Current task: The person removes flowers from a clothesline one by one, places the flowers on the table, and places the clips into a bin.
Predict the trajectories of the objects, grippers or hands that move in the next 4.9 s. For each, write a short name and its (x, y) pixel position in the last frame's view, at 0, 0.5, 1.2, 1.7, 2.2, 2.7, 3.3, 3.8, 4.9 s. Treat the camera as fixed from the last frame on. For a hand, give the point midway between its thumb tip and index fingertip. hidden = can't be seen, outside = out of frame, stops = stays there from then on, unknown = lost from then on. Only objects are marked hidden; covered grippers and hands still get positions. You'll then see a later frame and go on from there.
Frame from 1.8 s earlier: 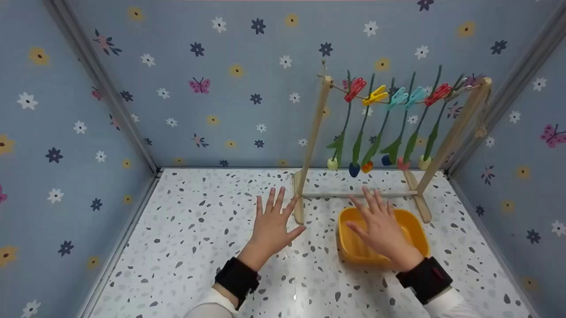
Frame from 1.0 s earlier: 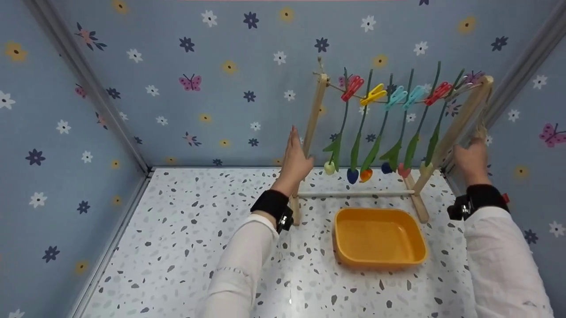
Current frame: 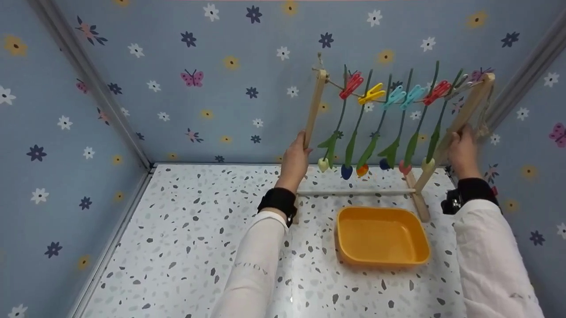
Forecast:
wooden clothesline rack: (378, 143) (364, 142) (335, 142) (318, 141) (298, 141) (273, 142) (260, 149) (255, 157) (248, 175)
cream white tulip: (435, 137) (423, 138) (391, 135) (375, 137) (353, 134) (329, 135) (319, 146) (316, 154) (317, 175)
gray clothespin: (459, 84) (442, 83) (407, 83) (386, 82) (358, 81) (329, 83) (314, 93) (310, 102) (310, 123)
pink tulip: (415, 136) (403, 138) (371, 134) (354, 135) (333, 132) (308, 134) (294, 144) (291, 152) (288, 171)
red clothespin: (437, 93) (420, 91) (388, 89) (366, 88) (340, 87) (311, 89) (294, 100) (290, 109) (288, 128)
dark blue tulip: (398, 139) (385, 142) (354, 137) (337, 138) (316, 135) (289, 137) (274, 148) (271, 155) (266, 172)
light blue clothespin: (412, 96) (397, 95) (364, 93) (343, 93) (318, 91) (289, 94) (272, 103) (266, 112) (261, 132)
left hand: (303, 135) (290, 138) (262, 137) (243, 137) (222, 138) (194, 138) (179, 142) (171, 149) (166, 173)
right hand: (450, 122) (435, 121) (406, 124) (387, 123) (366, 121) (340, 126) (328, 132) (325, 144) (328, 162)

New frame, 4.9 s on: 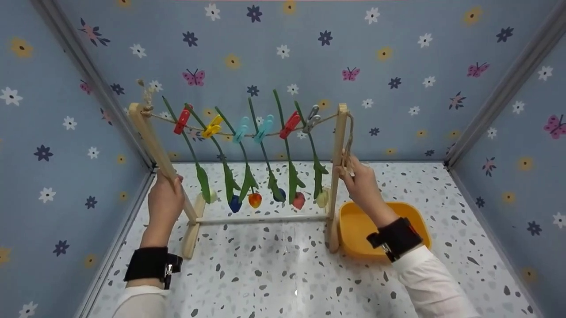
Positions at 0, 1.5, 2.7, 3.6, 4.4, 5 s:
cream white tulip: (318, 170) (317, 170) (316, 176) (298, 187) (232, 219) (207, 244)
gray clothespin: (311, 118) (311, 117) (313, 113) (356, 108) (396, 157) (383, 207)
left hand: (171, 171) (309, 140) (314, 149) (302, 177) (238, 212) (219, 235)
right hand: (330, 156) (307, 104) (311, 98) (355, 100) (401, 155) (382, 201)

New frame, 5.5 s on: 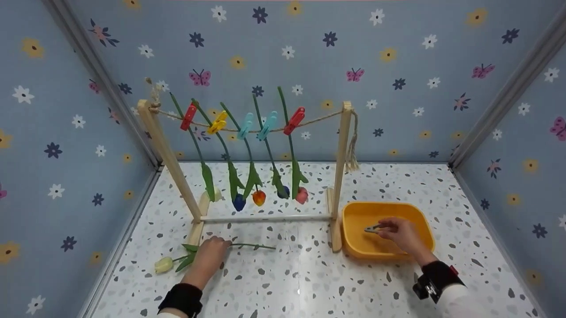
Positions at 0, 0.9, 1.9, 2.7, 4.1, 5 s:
cream white tulip: (209, 247) (206, 251) (199, 257) stops
gray clothespin: (375, 230) (374, 240) stops
left hand: (219, 243) (220, 246) (259, 218) (289, 148) (291, 149) (291, 153)
right hand: (372, 223) (371, 237) (345, 196) (314, 150) (295, 115) (306, 109)

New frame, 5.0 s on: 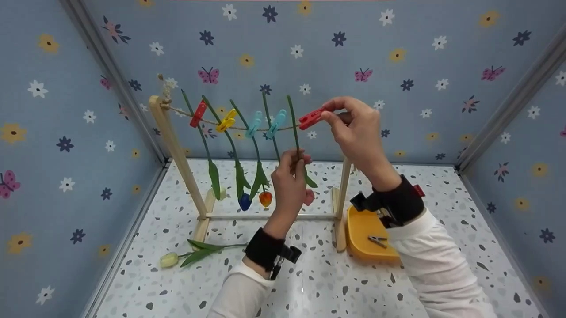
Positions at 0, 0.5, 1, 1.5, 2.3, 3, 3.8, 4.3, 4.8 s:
pink tulip: (300, 161) (301, 167) (278, 183) (241, 211) (213, 239) (212, 245) stops
red clothespin: (311, 119) (331, 121) (357, 141) (396, 162) (395, 216) (392, 232) (391, 238) stops
left hand: (299, 152) (301, 161) (278, 181) (247, 204) (222, 236) (224, 245) (224, 252) (224, 253) (227, 244)
right hand: (316, 108) (331, 111) (361, 138) (401, 163) (394, 215) (391, 231) (389, 237) (391, 237) (382, 220)

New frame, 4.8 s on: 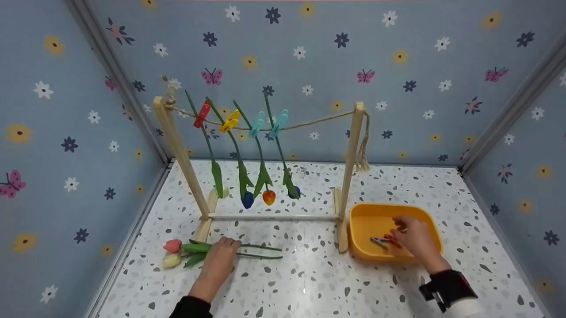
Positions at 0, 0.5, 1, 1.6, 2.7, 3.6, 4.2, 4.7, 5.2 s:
dark blue tulip: (284, 163) (284, 163) (284, 163) (282, 162) (280, 161) (278, 162) (279, 162) (282, 169) (264, 188)
light blue clothespin: (279, 123) (279, 123) (279, 123) (279, 123) (283, 129) (283, 126) (285, 112) (309, 113) (360, 132)
left hand: (230, 244) (267, 195) (275, 155) (283, 153) (280, 156) (280, 158) (281, 158) (283, 166) (264, 184)
right hand: (384, 222) (348, 206) (325, 193) (303, 157) (281, 117) (284, 115) (288, 105) (311, 104) (367, 131)

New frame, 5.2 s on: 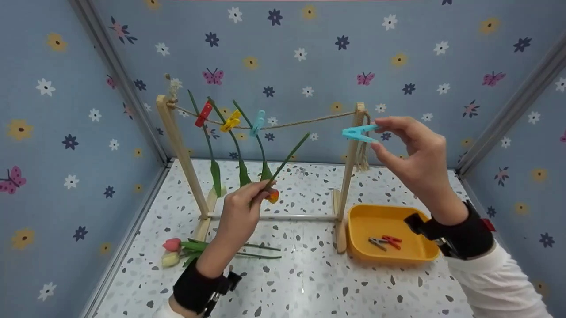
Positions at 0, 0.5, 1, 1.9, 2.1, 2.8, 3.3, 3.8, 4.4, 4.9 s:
dark blue tulip: (264, 187) (236, 203) (219, 218) (216, 232) (216, 234) (215, 240) (216, 243) (215, 243) (215, 242) (207, 240)
light blue clothespin: (360, 133) (402, 162) (404, 185) (398, 213) (397, 217) (398, 227) (397, 231) (398, 233) (398, 232) (394, 230)
left hand: (265, 183) (236, 201) (223, 214) (221, 229) (220, 233) (219, 240) (219, 245) (220, 247) (225, 238) (240, 205)
right hand: (367, 131) (407, 163) (405, 187) (395, 211) (395, 216) (394, 224) (394, 228) (395, 233) (396, 231) (389, 219)

